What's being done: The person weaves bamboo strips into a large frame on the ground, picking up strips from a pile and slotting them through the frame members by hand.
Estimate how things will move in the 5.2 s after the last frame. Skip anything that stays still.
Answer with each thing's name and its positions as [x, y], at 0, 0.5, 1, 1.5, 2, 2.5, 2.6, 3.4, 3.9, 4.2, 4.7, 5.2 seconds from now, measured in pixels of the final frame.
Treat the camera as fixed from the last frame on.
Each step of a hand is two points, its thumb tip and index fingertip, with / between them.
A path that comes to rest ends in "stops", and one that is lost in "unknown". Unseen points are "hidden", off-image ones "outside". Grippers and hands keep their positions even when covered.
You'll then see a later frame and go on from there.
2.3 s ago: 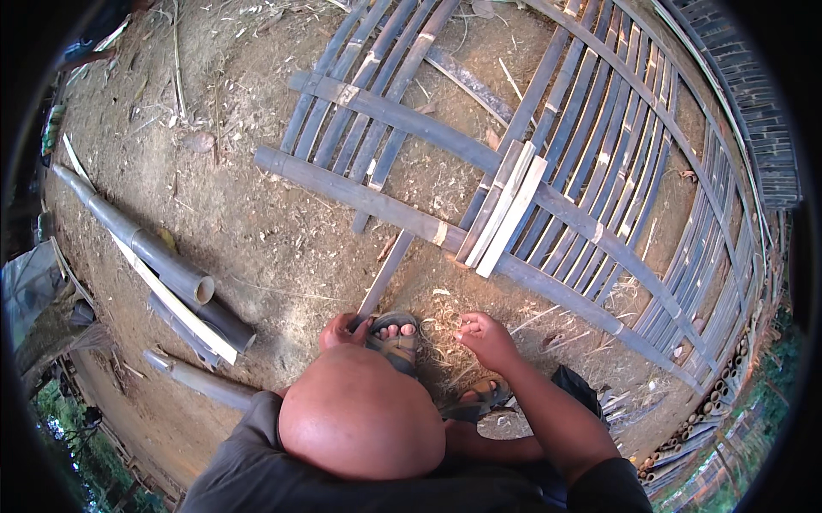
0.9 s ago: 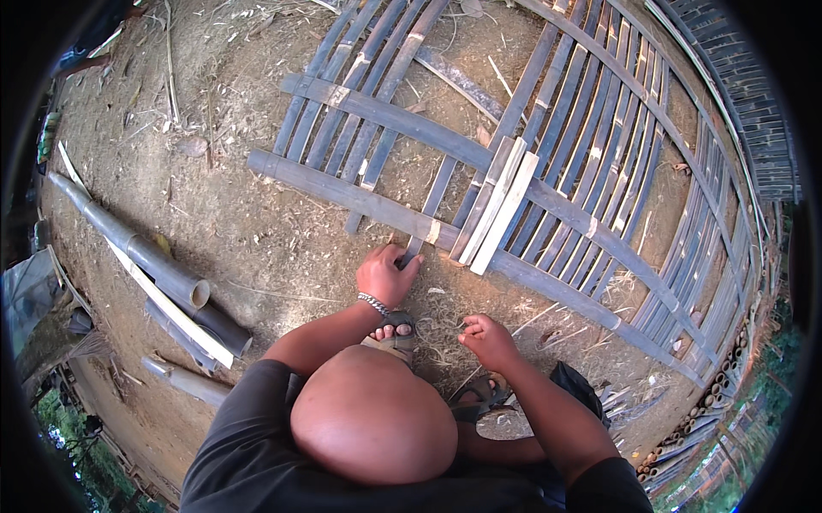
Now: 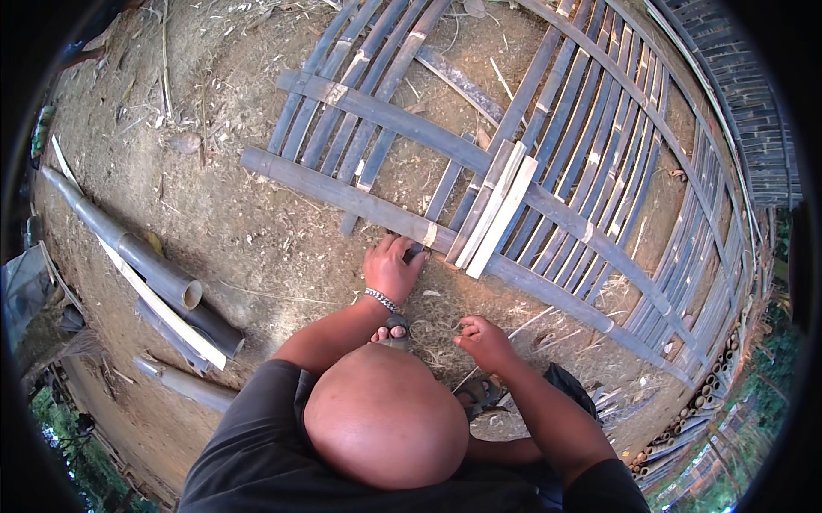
dark gray bamboo slat: [441, 196] [451, 198] [454, 192] [454, 193] [443, 207] [444, 208] [444, 208] [438, 217] stops
left hand: [422, 258]/[410, 244] [419, 259]/[412, 247] [425, 254]/[415, 249] [426, 255]/[417, 252] [417, 266]/[407, 261] [420, 268]/[406, 258] [420, 267]/[407, 257] [415, 277]/[402, 268] stops

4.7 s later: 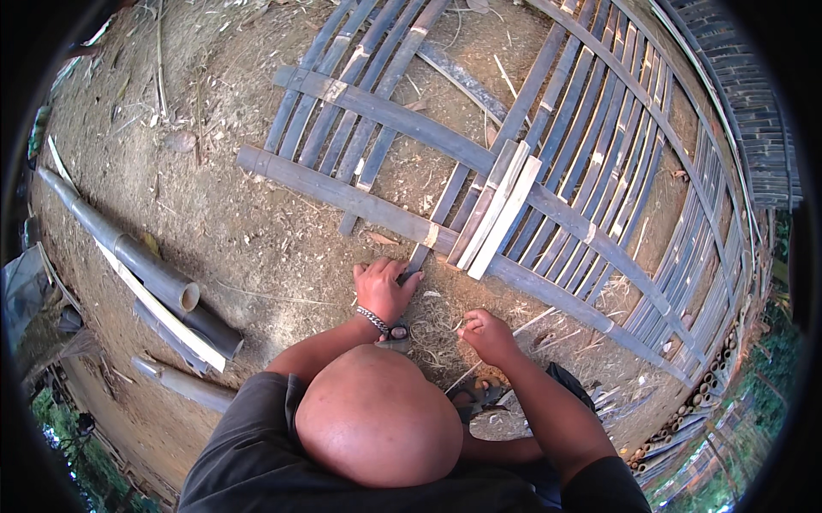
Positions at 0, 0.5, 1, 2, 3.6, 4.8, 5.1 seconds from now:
left hand: [417, 277]/[406, 268] [419, 275]/[406, 266] [418, 276]/[406, 266] [419, 275]/[407, 266] [420, 275]/[407, 265] [420, 280]/[405, 259] [436, 280]/[432, 263]
right hand: [459, 333]/[467, 318] [458, 333]/[469, 317] [457, 332]/[466, 314] [458, 331]/[467, 314] [459, 330]/[468, 315] [473, 288]/[483, 282] [483, 252]/[502, 244]

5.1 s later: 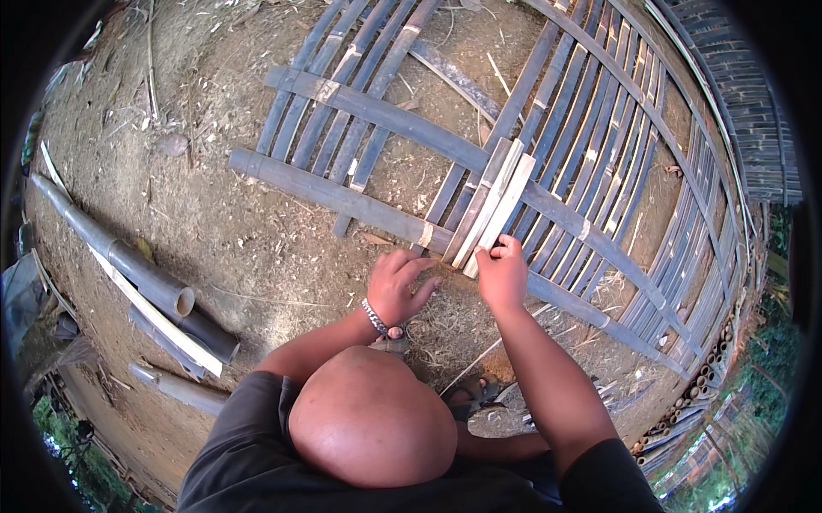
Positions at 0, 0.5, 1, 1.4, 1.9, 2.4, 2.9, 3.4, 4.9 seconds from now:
pale cream bamboo strip: [501, 217] [516, 231] [435, 221] [394, 213] [390, 215] [441, 218] [548, 241] stops
brown bamboo strip: [475, 200] [475, 200] [475, 200] [475, 200] [475, 200] [475, 200] [479, 197] [477, 194] [380, 221]
gray-brown bamboo strip with pale underside: [488, 204] [488, 204] [491, 202] [501, 211] [503, 210] [501, 211] [501, 211] [500, 211] [388, 252]
left hand: [432, 280]/[428, 263] [439, 263]/[439, 249] [418, 250]/[418, 247] [382, 246]/[384, 231] [379, 253]/[380, 227] [421, 261]/[425, 242] [459, 229]/[453, 213] [460, 230]/[453, 225] [357, 256]/[357, 240]
right hand: [478, 250]/[497, 242] [490, 258]/[490, 258] [459, 254]/[478, 235] [484, 237]/[502, 225] [494, 244]/[514, 230] [475, 241]/[489, 228] [532, 251]/[543, 243] [476, 242]/[496, 233] [378, 281]/[379, 277]

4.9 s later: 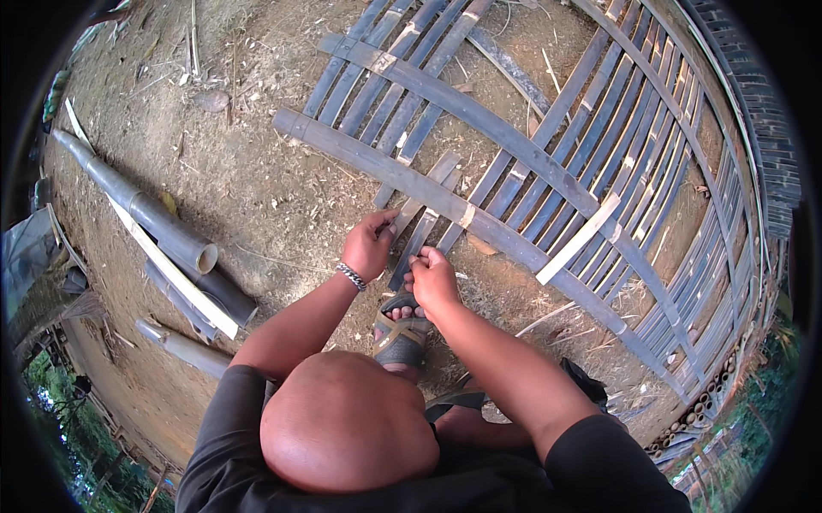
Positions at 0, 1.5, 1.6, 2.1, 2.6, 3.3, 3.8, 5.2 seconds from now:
brown bamboo strip: [419, 199] [430, 173] stops
gray-brown bamboo strip with pale underside: [424, 230] [432, 211] [432, 211] [432, 211] [434, 210] [447, 189] stops
left hand: [391, 231]/[393, 215] [404, 230]/[399, 207] [399, 240]/[394, 214] [400, 234]/[394, 211] [409, 269]/[400, 250] [416, 249]/[410, 232] [422, 243]/[416, 223] [403, 234]/[397, 214]
right hand: [409, 258]/[409, 254] [465, 194]/[442, 160] [463, 196]/[435, 162] [464, 180]/[451, 151] [474, 187]/[473, 159] [478, 188]/[475, 155] [487, 191]/[476, 151] [471, 191]/[460, 153]

